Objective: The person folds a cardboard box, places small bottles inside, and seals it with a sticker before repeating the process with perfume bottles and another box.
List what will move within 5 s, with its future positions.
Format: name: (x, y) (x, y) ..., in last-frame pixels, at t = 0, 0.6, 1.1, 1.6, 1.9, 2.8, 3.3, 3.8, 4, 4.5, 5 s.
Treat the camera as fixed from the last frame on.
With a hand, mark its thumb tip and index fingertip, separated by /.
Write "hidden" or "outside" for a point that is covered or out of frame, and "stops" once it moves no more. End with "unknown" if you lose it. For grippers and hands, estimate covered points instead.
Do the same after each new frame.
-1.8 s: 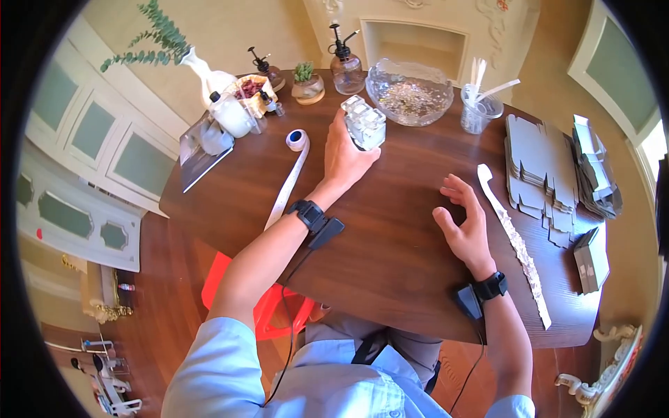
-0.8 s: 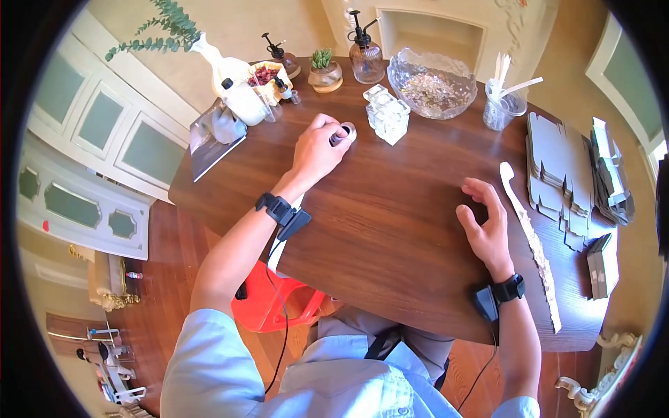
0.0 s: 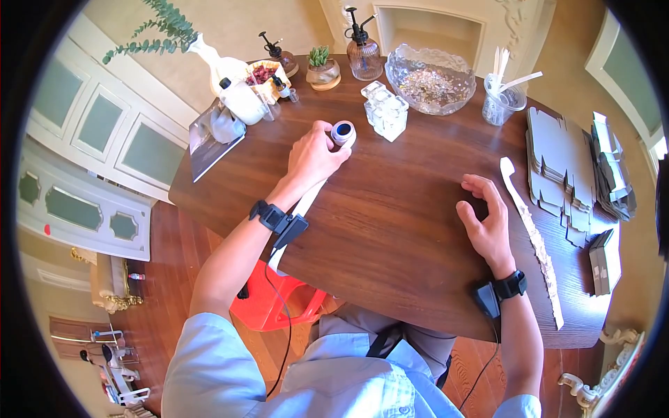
roll of white labels with a loose tail: (343, 133) (345, 134) (344, 133) (337, 135) (343, 146) (345, 152) (342, 134) stops
gray cardboard box with a white torn patch: (600, 264) (600, 264) (600, 264) (600, 264) (600, 264) (600, 264) (600, 264) (604, 263) (603, 260) (496, 210) (440, 193)
small white sticker: hidden hidden hidden hidden hidden hidden hidden (602, 272) (602, 271) (512, 217) (447, 191)
left hand: (347, 152)/(327, 131) (339, 150)/(331, 136) (344, 154)/(328, 150) (336, 170)/(326, 164) (330, 176)/(324, 170) (325, 190)/(313, 182) (376, 193)/(363, 195) (533, 279)/(527, 279) (529, 282)/(522, 282) (504, 201)/(516, 165) (449, 158)/(456, 157)
right hand: (463, 204)/(469, 180) (464, 205)/(468, 180) (454, 207)/(455, 186) (335, 137)/(344, 138) (335, 131)/(342, 131) (332, 130)/(345, 134) (431, 204)/(434, 207) (608, 276)/(628, 247) (602, 283)/(618, 253) (512, 240)/(500, 207) (446, 207)/(461, 180)

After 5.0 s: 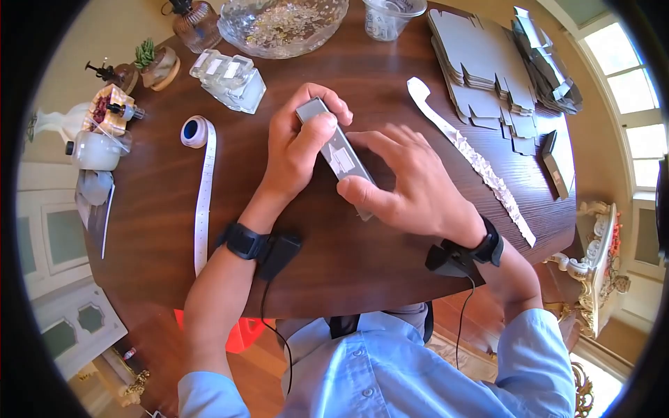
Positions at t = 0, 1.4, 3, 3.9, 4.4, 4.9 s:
gray cardboard box with a white torn patch: (338, 155) (362, 161) (339, 151) (340, 148) (337, 146) (335, 149)
paper strip covered with used stickers: (476, 161) (476, 161) (475, 156) (476, 161) (458, 164) (478, 167)
small white sticker: (342, 160) (350, 159) (513, 187) (512, 191) hidden hidden
right hand: (348, 187)/(358, 134) (362, 147)/(357, 144) (516, 188)/(511, 183) (521, 189)/(517, 192) (489, 198)/(491, 190) (476, 212)/(483, 198)

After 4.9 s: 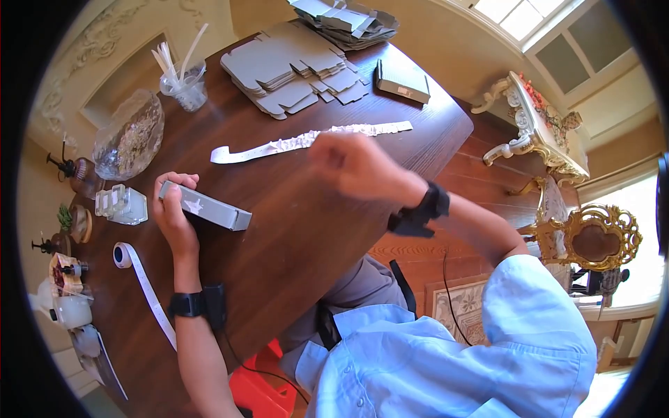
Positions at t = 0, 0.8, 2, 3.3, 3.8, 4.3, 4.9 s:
gray cardboard box with a white torn patch: (206, 207) (190, 224) (202, 201) (198, 216) (198, 205) (202, 202) (205, 206)
small dark dropper bottle with white label: hidden hidden (197, 229) (197, 229) (203, 224) (173, 248) (101, 306)
left hand: (173, 185)/(182, 178) (175, 234)/(166, 211) (195, 232)/(182, 226) (95, 306)/(90, 305) (207, 224)/(188, 211) (171, 257)/(160, 240) (99, 304)/(88, 305)
right hand: (314, 173)/(313, 159) (209, 232)/(192, 207) (211, 178)/(227, 184) (213, 181)/(223, 184) (212, 179)/(220, 181) (210, 176)/(229, 184) (214, 171)/(239, 182)

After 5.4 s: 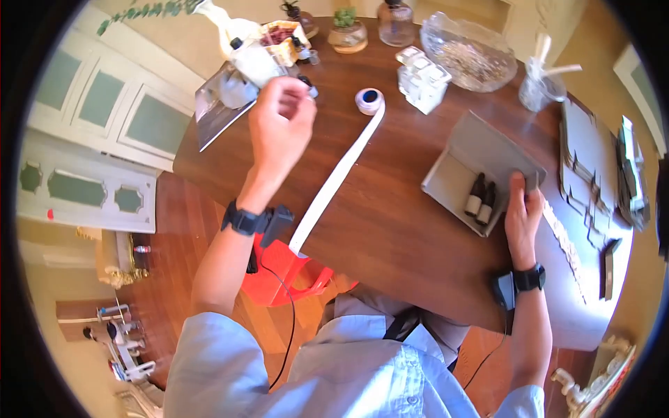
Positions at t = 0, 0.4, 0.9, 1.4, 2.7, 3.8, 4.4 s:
gray cardboard box with a white torn patch: (481, 172) (478, 165) (482, 171) (478, 172) (490, 166) (466, 175) (474, 180)
small dark dropper bottle with white label: (476, 196) (480, 193) (461, 168) (281, 107) (291, 106) stops
small dark dropper bottle with white label: (486, 205) (486, 205) (486, 205) (486, 205) (486, 200) (273, 110) (284, 114)
left hand: (314, 101)/(308, 92) (485, 200)/(474, 179) (455, 172)/(461, 154) (285, 105)/(269, 91) (485, 221)/(481, 202) (267, 118)/(255, 100) (467, 227)/(490, 214)
right hand: (515, 172)/(508, 184) (513, 171)/(509, 183) (511, 173)/(505, 185) (512, 173)/(507, 191) (514, 174)/(507, 185) (505, 190)/(502, 189) (603, 248)/(613, 234)

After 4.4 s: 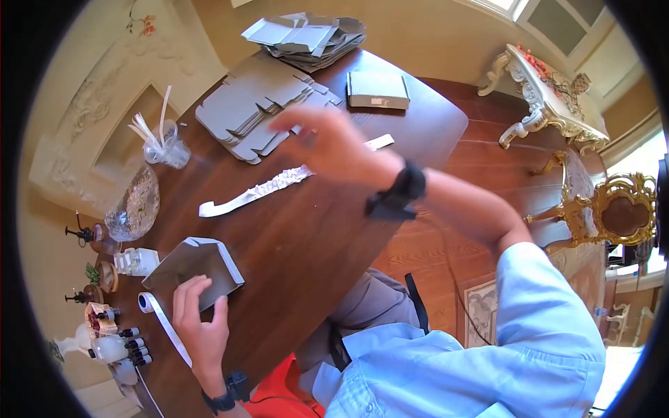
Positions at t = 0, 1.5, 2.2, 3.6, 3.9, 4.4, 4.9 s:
gray cardboard box with a white torn patch: (197, 272) (198, 279) (226, 285) (367, 71) (377, 86) stops
gray cardboard box with a small label patch: (377, 90) (253, 242) (277, 221) (277, 221) (277, 221) (273, 231) (200, 298)
small white sticker: (376, 102) (256, 270) hidden (283, 248) (283, 248) (287, 249) (218, 311)
left hand: (218, 303)/(206, 287) (178, 315)/(161, 305) (176, 331)/(163, 304) (224, 276)/(222, 266) (252, 260)/(236, 222) (267, 264)/(246, 219) (214, 321)/(191, 296)
right hand: (284, 147)/(275, 128) (263, 275)/(226, 231) (209, 248)/(224, 258) (407, 71)/(403, 88) (431, 84)/(429, 104) (319, 243)/(294, 211) (243, 296)/(207, 284)

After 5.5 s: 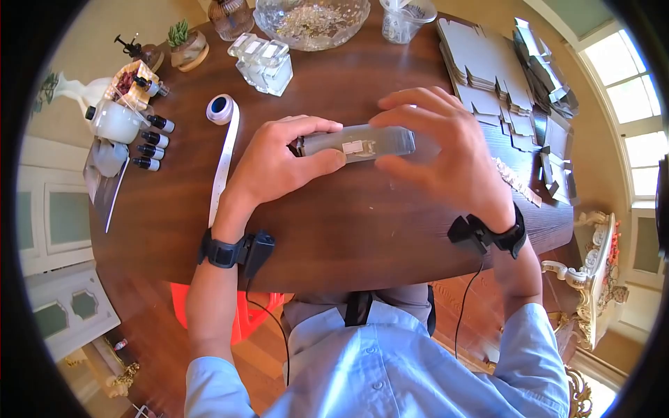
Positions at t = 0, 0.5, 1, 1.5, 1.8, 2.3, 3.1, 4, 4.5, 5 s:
gray cardboard box with a small label patch: (355, 143) (345, 128) (340, 125) (341, 126) (347, 129) (361, 132) (354, 134) (362, 135) (356, 143) (360, 145)
paper strip covered with used stickers: (504, 172) (504, 172) (504, 172) (504, 172) (504, 172) (504, 172) (471, 151) stops
small white sticker: (353, 147) (352, 126) (352, 125) (348, 128) (351, 127) (489, 136) (508, 172) hidden hidden hidden
left hand: (335, 162)/(334, 132) (330, 123)/(330, 117) (321, 114)/(329, 118) (320, 114)/(328, 117) (319, 113)/(328, 118) (316, 114)/(333, 121) (309, 113)/(329, 120) (316, 118)/(335, 122) (340, 164)/(334, 121) (337, 184)/(343, 117)
right hand: (388, 156)/(378, 124) (353, 136)/(347, 119) (353, 134)/(352, 113) (353, 126)/(347, 118) (362, 121)/(359, 118) (493, 136)/(489, 136) (514, 172)/(513, 170) (482, 191)/(481, 180) (371, 169)/(364, 127) (368, 162)/(368, 124)

